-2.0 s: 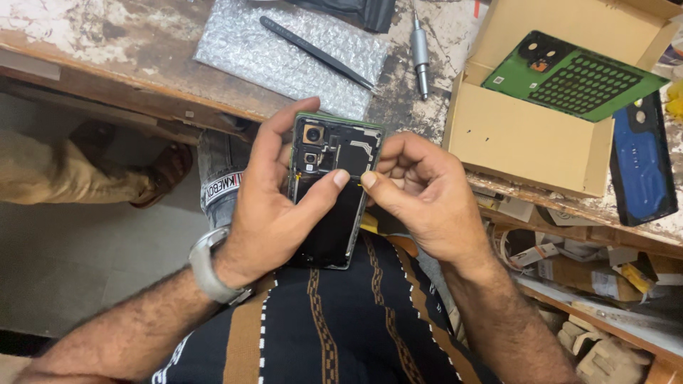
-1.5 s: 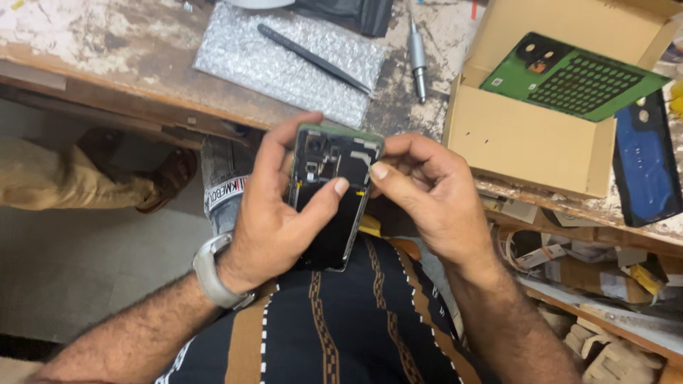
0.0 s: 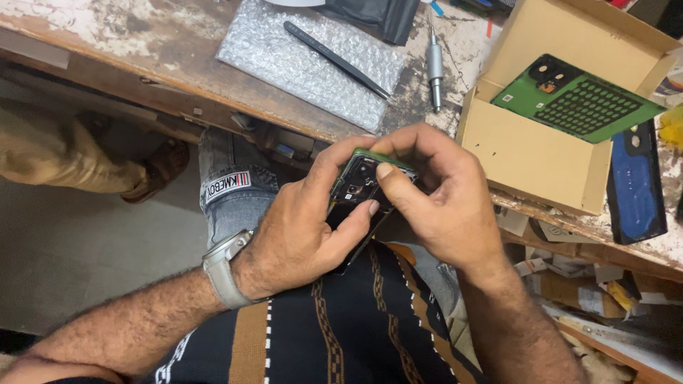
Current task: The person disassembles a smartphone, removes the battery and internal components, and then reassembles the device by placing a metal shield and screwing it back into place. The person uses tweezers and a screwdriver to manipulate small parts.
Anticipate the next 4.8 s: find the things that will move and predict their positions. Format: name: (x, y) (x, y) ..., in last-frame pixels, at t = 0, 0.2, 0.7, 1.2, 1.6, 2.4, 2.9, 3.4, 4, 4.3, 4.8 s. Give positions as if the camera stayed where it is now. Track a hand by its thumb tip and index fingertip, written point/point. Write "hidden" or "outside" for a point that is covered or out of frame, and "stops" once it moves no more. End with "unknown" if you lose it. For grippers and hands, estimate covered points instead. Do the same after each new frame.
left hand: (367, 212)/(355, 137) (370, 214)/(356, 123) (368, 212)/(353, 122) (360, 191)/(348, 107) (364, 184)/(378, 143) (372, 192)/(389, 151) (375, 198)/(392, 158) (370, 198)/(386, 157) (371, 188)/(385, 146) (371, 189)/(386, 147) (377, 199)/(379, 108)
right hand: (381, 172)/(377, 157) (370, 173)/(370, 157) (369, 165)/(368, 154) (381, 181)/(386, 142) (403, 179)/(395, 140) (400, 177)/(403, 158) (410, 175)/(405, 170) (403, 185)/(400, 167) (414, 177)/(397, 158) (394, 185)/(398, 170) (403, 176)/(401, 144)

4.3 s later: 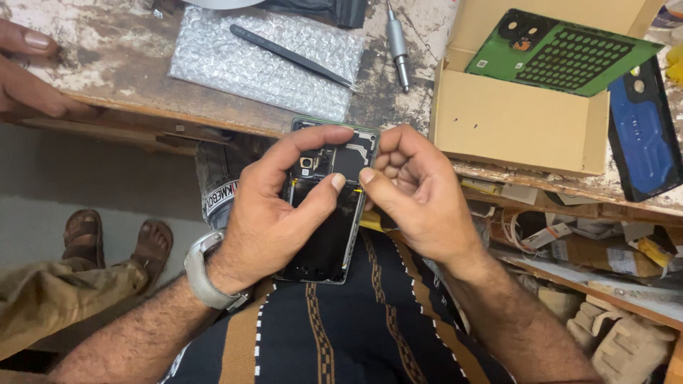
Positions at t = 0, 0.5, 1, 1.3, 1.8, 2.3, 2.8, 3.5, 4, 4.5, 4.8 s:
opened smartphone: (324, 202) (334, 202) (339, 208) stops
left hand: (336, 183)/(345, 135) (344, 192)/(325, 95) (351, 202)/(331, 99) (350, 204)/(328, 98) (349, 205)/(327, 98) (358, 210)/(331, 94) (353, 208)/(320, 94) (355, 212)/(332, 107) (356, 214)/(346, 125) (349, 205)/(339, 127) (352, 206)/(340, 136)
right hand: (367, 173)/(371, 156) (371, 162)/(366, 127) (362, 162)/(357, 148) (361, 165)/(355, 148) (352, 177)/(349, 145) (356, 165)/(352, 151) (372, 166)/(359, 151) (371, 171)/(364, 159) (368, 173)/(363, 160) (363, 175)/(360, 156) (358, 172)/(363, 160)

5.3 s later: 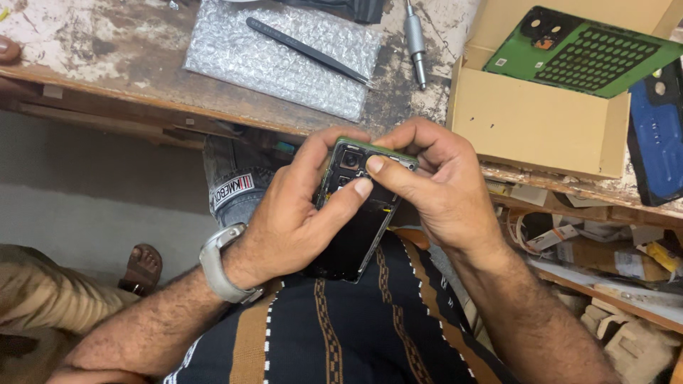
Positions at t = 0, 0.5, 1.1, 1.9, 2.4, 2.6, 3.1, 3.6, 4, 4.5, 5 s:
opened smartphone: (356, 209) (349, 207) (357, 202) (327, 185) (398, 153) (404, 149) (415, 146) (405, 152) stops
silver precision screwdriver: (415, 38) (415, 38) (415, 38) (534, 96) (634, 144) (623, 151) (569, 140) (560, 130) (537, 137) (533, 143) (529, 148)
tiny black screw: (492, 125) (492, 125) (492, 125) (492, 125) (492, 125) (492, 125) (492, 125) (467, 108) (448, 113) stops
left hand: (364, 187)/(364, 136) (361, 172)/(356, 136) (369, 192)/(384, 137) (342, 149)/(352, 121) (419, 121)/(434, 98) (427, 118)/(442, 94) (440, 124)/(456, 96) (446, 132)/(455, 111) (443, 123)/(450, 117) stops
right hand: (377, 164)/(378, 153) (391, 177)/(386, 162) (402, 158)/(399, 142) (434, 0)/outside (620, 144)/(623, 103) (604, 136)/(628, 108) (559, 140)/(619, 111) (558, 130)/(634, 106) (528, 139)/(601, 114) (520, 147)/(591, 126) (514, 152)/(592, 127)

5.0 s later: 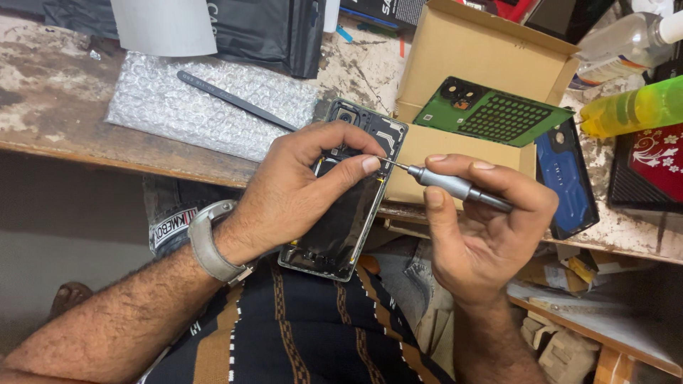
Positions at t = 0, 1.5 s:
silver precision screwdriver: (448, 185) (430, 194)
left hand: (374, 164)/(379, 157) (358, 162)/(370, 153)
right hand: (435, 189)/(489, 169) (420, 199)/(452, 178)

